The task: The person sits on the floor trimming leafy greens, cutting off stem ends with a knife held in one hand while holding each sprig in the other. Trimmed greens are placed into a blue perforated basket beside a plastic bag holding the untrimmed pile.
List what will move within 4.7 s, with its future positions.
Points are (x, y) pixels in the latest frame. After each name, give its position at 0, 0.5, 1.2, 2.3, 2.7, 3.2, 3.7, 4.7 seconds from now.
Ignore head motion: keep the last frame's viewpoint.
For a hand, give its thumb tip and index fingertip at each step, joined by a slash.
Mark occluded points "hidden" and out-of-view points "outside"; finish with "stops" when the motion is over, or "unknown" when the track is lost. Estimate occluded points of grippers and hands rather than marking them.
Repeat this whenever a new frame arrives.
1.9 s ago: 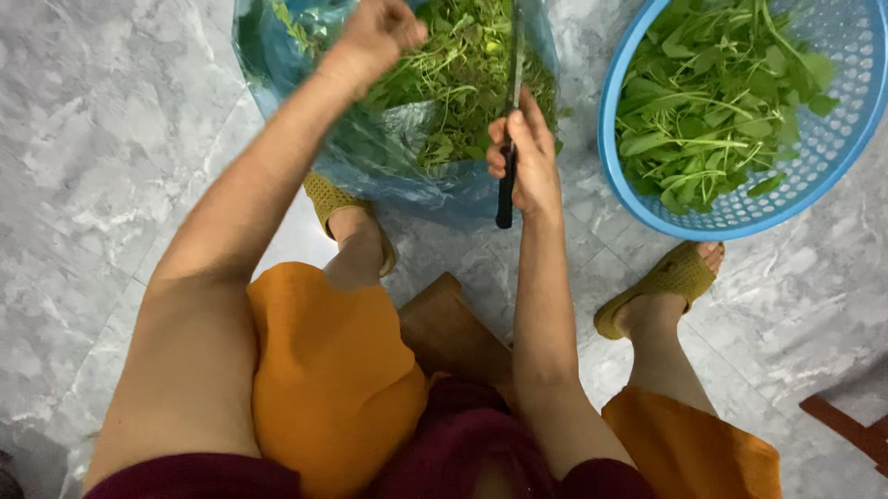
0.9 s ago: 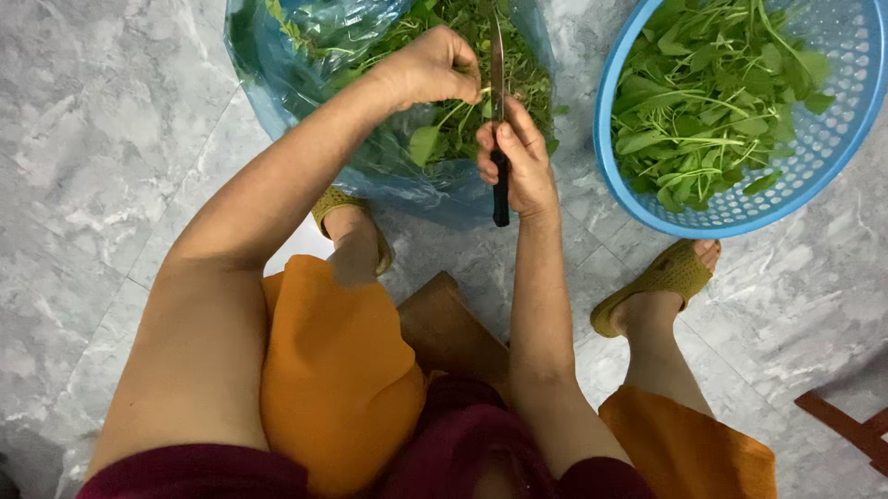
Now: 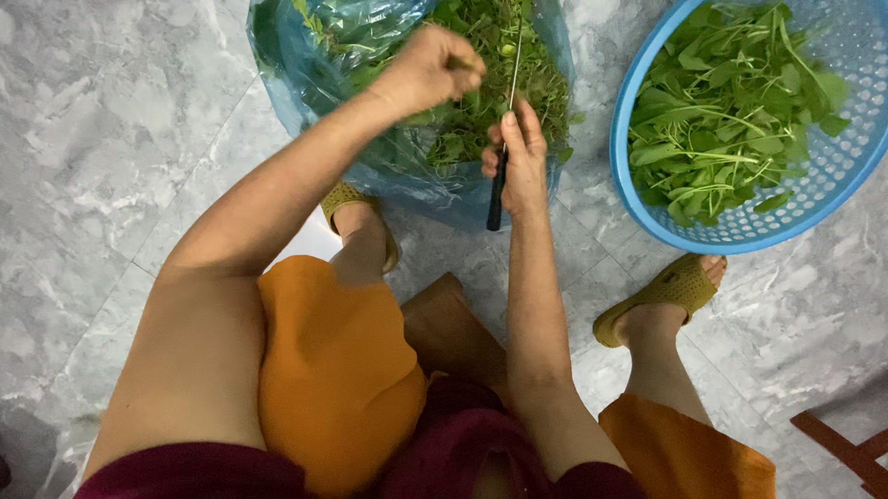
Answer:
black-handled knife: (509, 114) (519, 116) (527, 117) (509, 108) (514, 108) (521, 116) (488, 115) (485, 115)
bunch of leafy greens: (430, 108) (412, 98) (424, 76) (432, 113) (407, 85) (366, 71) (414, 105) (421, 117)
left hand: (478, 79)/(481, 74) (460, 62)/(456, 54) (484, 39)/(480, 31) (500, 89)/(490, 90) (458, 42)/(450, 47) (445, 72)/(431, 59) (462, 100)/(464, 91) (475, 103)/(469, 100)
right hand: (507, 116)/(510, 95) (519, 114)/(522, 97) (528, 114)/(529, 95) (509, 123)/(509, 94) (514, 113)/(514, 86) (521, 108)/(511, 95) (489, 126)/(493, 88) (483, 126)/(489, 92)

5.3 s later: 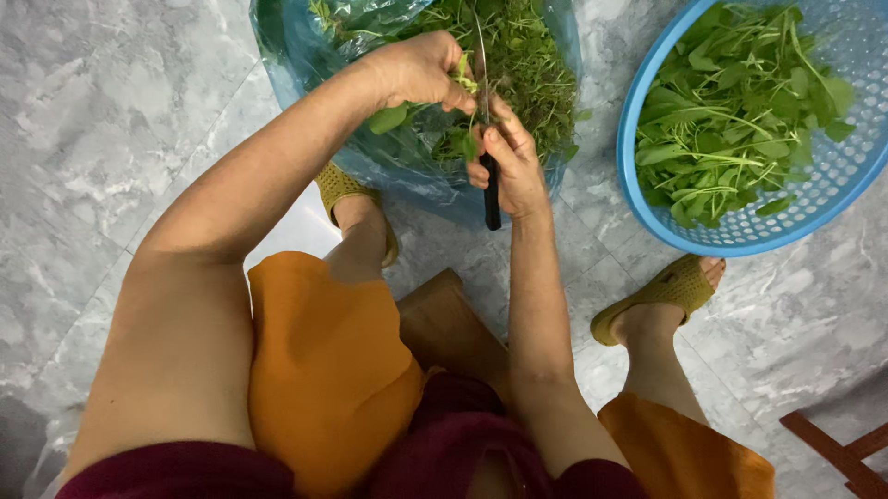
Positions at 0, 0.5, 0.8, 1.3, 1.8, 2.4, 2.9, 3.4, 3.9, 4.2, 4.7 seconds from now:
black-handled knife: (486, 114) (498, 109) (462, 120) (493, 111) (535, 113) (504, 119) (498, 114) (514, 119) (521, 119) (510, 114) (498, 114)
bunch of leafy greens: (416, 105) (423, 108) (421, 119) (420, 132) (371, 23) (403, 68) (443, 122) (436, 118) (395, 50) (415, 60) (436, 109)
left hand: (469, 106)/(467, 99) (478, 94)/(473, 95) (469, 108)/(454, 105) (468, 117)/(463, 119) (432, 40)/(454, 21) (480, 89)/(481, 73) (484, 102)/(487, 88) (481, 72)/(480, 79) (456, 45)/(462, 44) (479, 78)/(472, 64) (487, 95)/(485, 91)
right hand: (490, 131)/(483, 93) (503, 108)/(526, 83) (469, 140)/(492, 78) (495, 125)/(498, 86) (535, 111)/(550, 84) (502, 123)/(497, 101) (496, 123)/(500, 93) (519, 116)/(506, 103) (524, 115)/(509, 102) (512, 122)/(506, 93) (502, 128)/(503, 88)

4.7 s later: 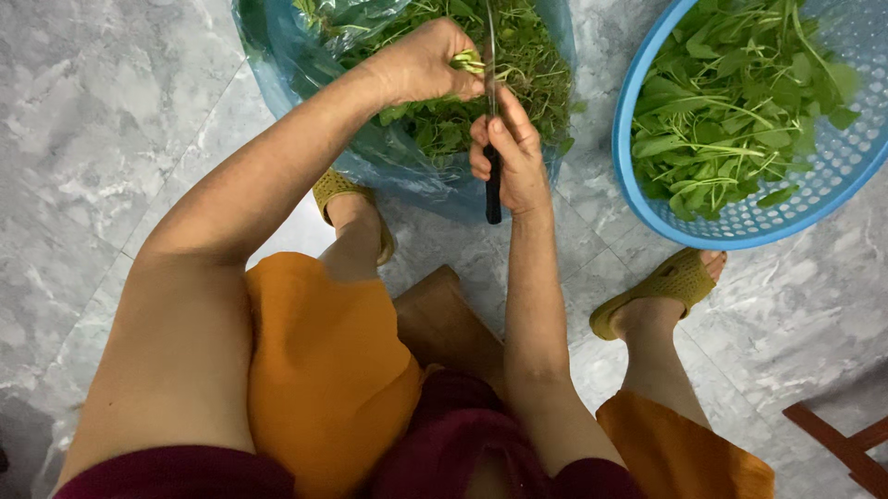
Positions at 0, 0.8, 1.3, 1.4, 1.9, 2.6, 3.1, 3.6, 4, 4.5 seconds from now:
black-handled knife: (491, 108) (522, 107) (515, 108) (511, 109) (484, 110) (477, 116) (517, 110) (511, 111) (485, 113) (483, 117)
bunch of leafy greens: (427, 104) (413, 71) (386, 50) (387, 54) (418, 109) (421, 104) (383, 67) (348, 33) (415, 87) (400, 72)
left hand: (480, 88)/(478, 84) (470, 50)/(465, 33) (448, 42)/outside (442, 47)/outside (465, 108)/(466, 98) (466, 108)/(464, 96) unknown
right hand: (495, 123)/(496, 81) (530, 107)/(523, 86) (524, 107)/(508, 109) (521, 108)/(504, 103) (489, 118)/(480, 84) (481, 123)/(475, 90) (523, 111)/(505, 97) (518, 109)/(500, 95) (493, 118)/(477, 94) (488, 122)/(481, 89)

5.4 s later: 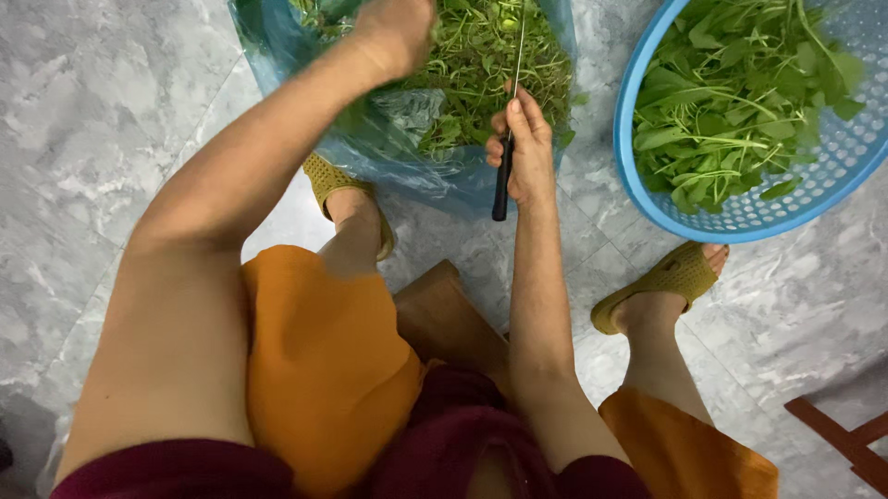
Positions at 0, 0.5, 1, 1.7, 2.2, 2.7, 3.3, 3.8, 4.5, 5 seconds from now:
black-handled knife: (512, 103) (511, 103) (506, 100) (487, 98) (487, 100) (526, 107) (491, 102) (485, 103) (475, 105) (514, 96)
bunch of leafy greens: (369, 55) (372, 41) (378, 59) (402, 82) (397, 72) (335, 34) (385, 58) (385, 62) (384, 70) (371, 52)
left hand: (416, 36)/(421, 32) (415, 60)/(408, 36) (429, 35)/(405, 13) (448, 95)/(443, 65) (462, 101)/(461, 78) (425, 43)/(428, 18) (448, 86)/(451, 67) (459, 95)/(455, 60) (449, 99)/(458, 87) (428, 48)/(435, 41)
right hand: (514, 102)/(505, 85) (513, 102)/(502, 87) (508, 103)/(497, 81) (493, 114)/(480, 77) (486, 109)/(477, 78) (540, 100)/(518, 88) (497, 106)/(479, 88) (495, 106)/(477, 89) (477, 108)/(472, 83) (523, 97)/(511, 107)

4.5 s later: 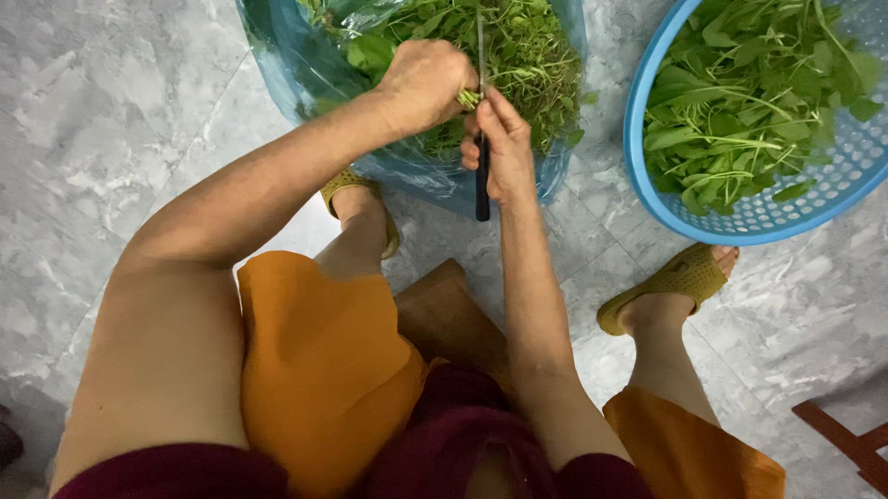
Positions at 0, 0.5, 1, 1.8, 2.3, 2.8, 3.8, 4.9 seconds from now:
black-handled knife: (483, 103) (523, 94) (511, 101) (485, 106) (484, 115) (475, 135) (532, 105) (507, 113)
bunch of leafy greens: (391, 67) (378, 49) (369, 40) (410, 91) (377, 57) (726, 109) (732, 152) (732, 152)
left hand: (456, 96)/(466, 85) (436, 45)/(443, 38) (451, 56)/(446, 33) (460, 101)/(473, 86) (440, 47)/(449, 34) (638, 49)/(631, 20) (414, 165)/(420, 73) (410, 139)/(436, 64)
right hand: (485, 107)/(480, 81) (532, 95)/(520, 105) (517, 101)/(503, 92) (488, 116)/(481, 85) (481, 111)/(467, 93) (477, 98)/(464, 99) (539, 102)/(522, 90) (506, 98)/(505, 90)

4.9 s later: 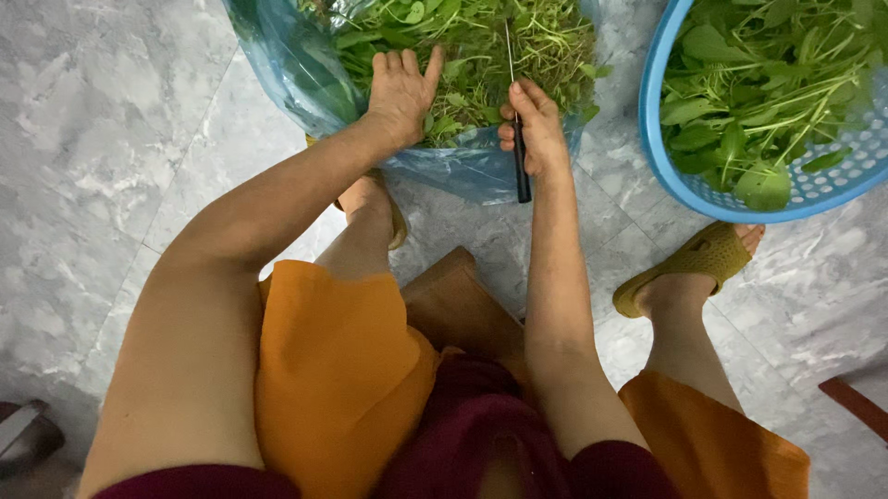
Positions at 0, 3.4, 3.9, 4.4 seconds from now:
black-handled knife: (513, 91) (496, 90) (498, 82) (516, 86)
right hand: (511, 76)/(510, 66) (495, 86)/(494, 71) (482, 91)/(498, 61) (487, 82)/(499, 57)

